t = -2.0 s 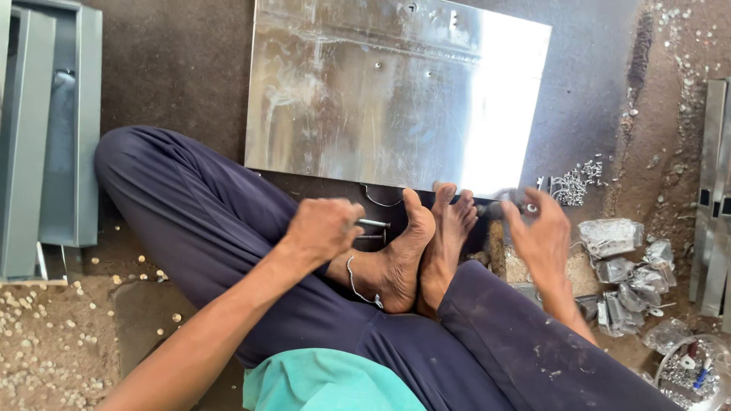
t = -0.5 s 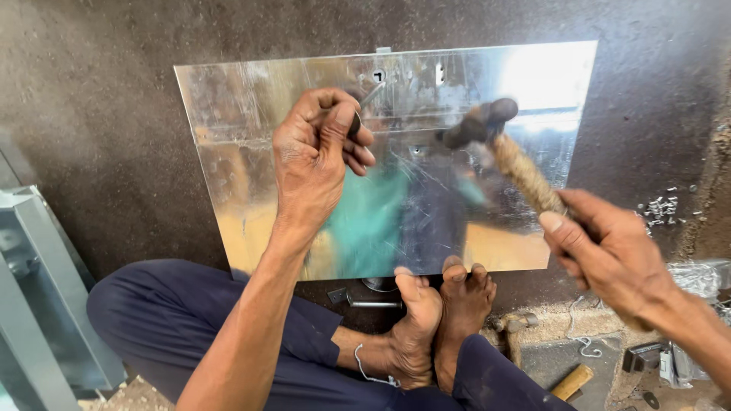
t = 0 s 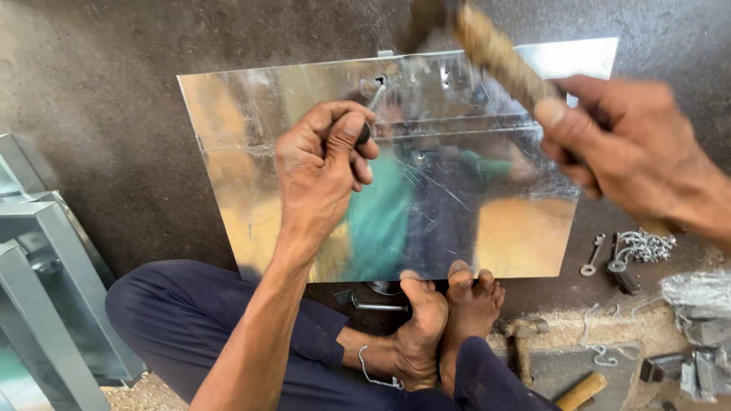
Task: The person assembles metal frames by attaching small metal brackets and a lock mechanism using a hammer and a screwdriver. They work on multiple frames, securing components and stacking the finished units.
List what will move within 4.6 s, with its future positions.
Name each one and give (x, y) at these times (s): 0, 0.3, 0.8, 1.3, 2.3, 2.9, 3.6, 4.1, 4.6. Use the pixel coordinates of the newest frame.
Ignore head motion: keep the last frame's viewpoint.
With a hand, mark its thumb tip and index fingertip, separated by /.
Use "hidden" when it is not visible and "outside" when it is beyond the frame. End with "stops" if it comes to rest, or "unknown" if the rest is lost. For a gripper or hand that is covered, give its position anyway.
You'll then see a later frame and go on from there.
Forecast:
shiny sheet metal tray: (397, 169) (397, 169) (397, 169) (397, 169) (397, 169) (397, 169) (397, 169) (483, 207) hidden
wooden-handled ball-peen hammer: (508, 66) (503, 85) (500, 92) (560, 63) (719, 72) outside outside outside outside
long nail with a wide head: (371, 110) (383, 110) (389, 128) (394, 117) (416, 121) (406, 131) (441, 384) outside outside
small silver key: (593, 256) (593, 256) (593, 256) (593, 256) (593, 256) (593, 256) (593, 256) (641, 305) (717, 383)
left hand: (359, 117)/(370, 119) (352, 114)/(365, 119) (353, 112)/(365, 115) (361, 114)/(372, 117) (361, 115)/(375, 115) (366, 112)/(377, 114) (438, 365)/(443, 355) (496, 189)/(499, 132) unknown
right hand: (545, 118)/(531, 110) (515, 117)/(512, 111) (504, 97)/(487, 86) (527, 60)/(502, 71) (590, 24)/(568, 49) outside/(561, 25) (672, 389)/(664, 350) (671, 362)/(678, 354) outside/(723, 357)

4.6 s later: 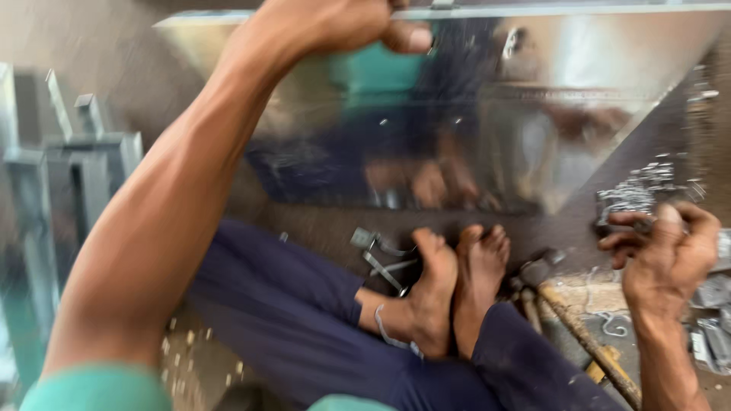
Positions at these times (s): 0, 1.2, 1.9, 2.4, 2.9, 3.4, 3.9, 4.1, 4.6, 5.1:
shiny sheet metal tray: hidden (439, 33) (443, 45) (427, 59) (382, 75) (406, 70) (406, 70) (406, 70) (406, 70) outside
small silver key: (642, 226) (491, 55) (501, 69) (481, 81) hidden hidden hidden hidden hidden hidden
small silver key: (587, 204) (587, 204) (587, 204) (587, 204) (587, 204) (599, 202) (611, 200) (595, 180) hidden hidden
curved metal hasp: (394, 248) (394, 248) (394, 248) (394, 248) (394, 248) (375, 236) (360, 228) (389, 96) stops
right hand: (655, 205)/(644, 208) (512, 72)/(506, 73) (520, 88)/(487, 120) (501, 140)/(489, 153) (428, 189)/(430, 161) (424, 232)/(421, 225) (608, 211)/(621, 211) (574, 189)/(582, 188) (515, 177)/(495, 166) (602, 109)/(614, 90)

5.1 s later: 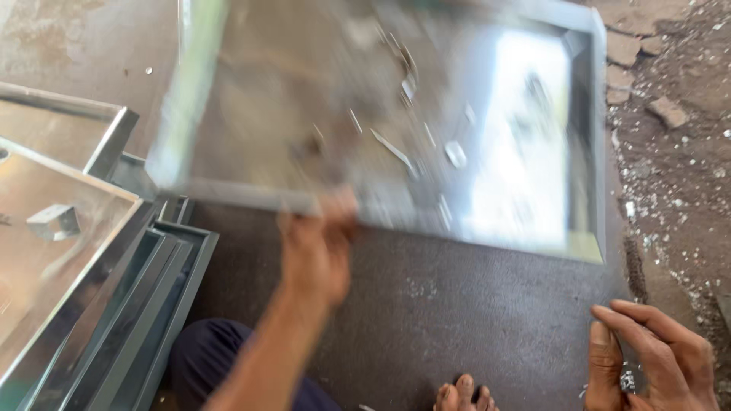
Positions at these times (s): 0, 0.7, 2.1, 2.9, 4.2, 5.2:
shiny sheet metal tray: (388, 120) (307, 10) hidden hidden hidden hidden
shiny sheet metal tray: (46, 257) (46, 257) (436, 267) (424, 257) (449, 310) (448, 302)
wooden-handled ball-peen hammer: outside outside outside outside (479, 282) (476, 274)
curved metal hasp: hidden hidden (413, 260) (446, 347) (425, 394) (425, 394)
left hand: (328, 199)/(327, 202) (293, 16)/(310, 33) (350, 309)/(363, 300) (426, 354)/(427, 352) (432, 285)/(427, 227) (425, 283)/(424, 228)
right hand: (581, 335)/(586, 324) (510, 350)/(511, 342) (474, 339)/(466, 354) outside (486, 315)/(488, 296) (482, 304)/(487, 290)

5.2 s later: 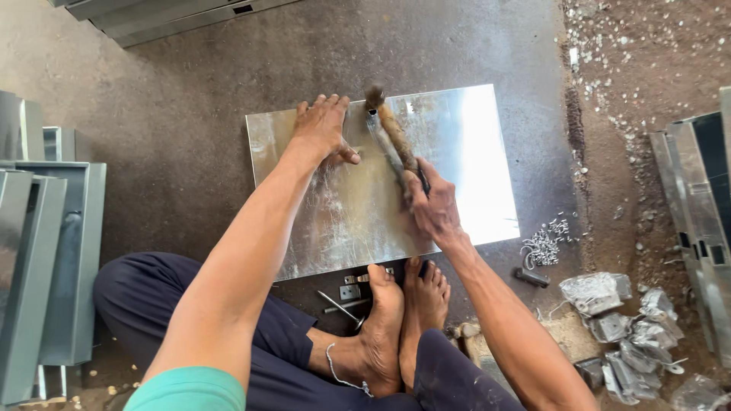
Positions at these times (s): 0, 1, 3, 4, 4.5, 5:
wooden-handled ball-peen hammer: (400, 143) (530, 333) stops
grey metal lock body: hidden (609, 306) hidden (441, 398) (425, 347) (411, 304)
silver key with string: hidden hidden hidden (466, 385) (500, 317) (525, 267)
small clear plastic bag: (594, 292) (607, 300) hidden (608, 282) stops
left hand: (354, 165)/(344, 101) (466, 283)/(462, 258) unknown
right hand: (414, 174)/(419, 159) (620, 317)/(623, 317) unknown

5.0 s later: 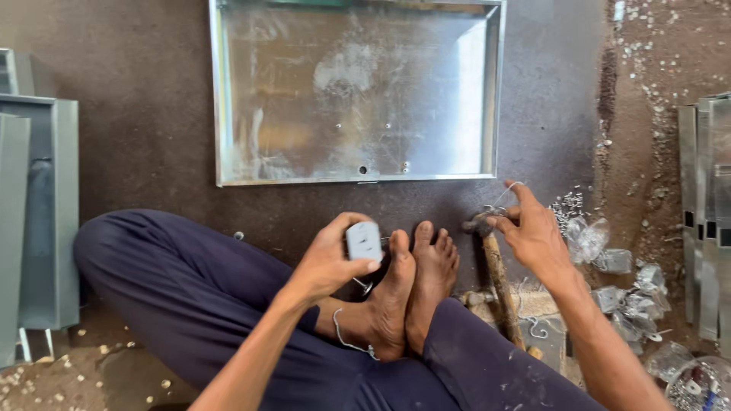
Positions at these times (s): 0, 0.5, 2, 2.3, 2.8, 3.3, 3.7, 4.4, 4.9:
shiny sheet metal tray: (359, 89) (359, 89) (359, 89) (359, 89) (359, 89) (359, 89) (343, 100) outside (333, 88)
grey metal lock body: (363, 242) (414, 240) (404, 250) (392, 254) (365, 157) (360, 157) (358, 168) (360, 162) (361, 159)
silver key with string: (498, 210) (439, 244) (419, 261) (412, 255) (444, 226) stops
left hand: (378, 270)/(374, 228) (421, 270)/(412, 224) (405, 260)/(410, 237) (403, 224)/(402, 233) (372, 175)/(360, 136) (351, 187)/(357, 145) (359, 193)/(361, 151) (316, 27)/outside (357, 181)/(354, 144)
right hand: (496, 224)/(505, 196) (465, 248)/(465, 232) (443, 262)/(434, 244) (438, 261)/(430, 245) (464, 219)/(469, 206) (467, 194)/(475, 193) (413, 183)/(412, 158) (503, 63)/(495, 42) (548, 189)/(552, 180)

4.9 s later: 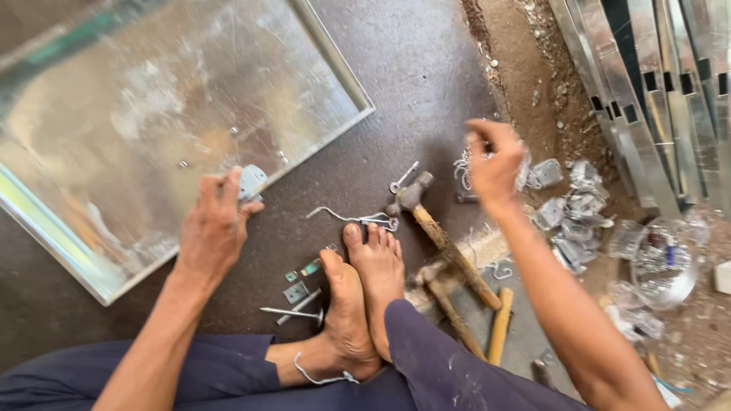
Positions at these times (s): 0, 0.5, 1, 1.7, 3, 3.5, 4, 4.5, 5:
shiny sheet metal tray: (171, 120) (171, 124) (172, 121) (186, 146) (152, 161) stops
wooden-handled ball-peen hammer: (448, 248) (448, 248) (448, 248) hidden (363, 196) (352, 178) (334, 188) (370, 183) (486, 234)
grey metal lock body: (249, 182) (234, 169) (213, 151) (244, 167) (251, 174) (244, 165) (252, 168) (263, 172) (258, 171)
dark cylindrical metal punch: (467, 196) (467, 196) (467, 196) (467, 196) (467, 196) (467, 196) (467, 196) (467, 196) (452, 181)
left hand: (255, 206)/(232, 169) (253, 205)/(227, 158) (226, 194)/(199, 137) (255, 188)/(238, 148) (241, 163)/(229, 160) (241, 166)/(233, 166) (246, 169)/(240, 168) (245, 166)/(233, 167) (315, 169)/(310, 165)
right hand: (458, 133)/(459, 121) (436, 141)/(436, 138) (270, 168)/(271, 145) (352, 103)/(361, 98) (386, 236)/(388, 230) (361, 220)/(372, 222) (357, 224)/(367, 226) (366, 212)/(369, 213) (489, 275)/(485, 285)

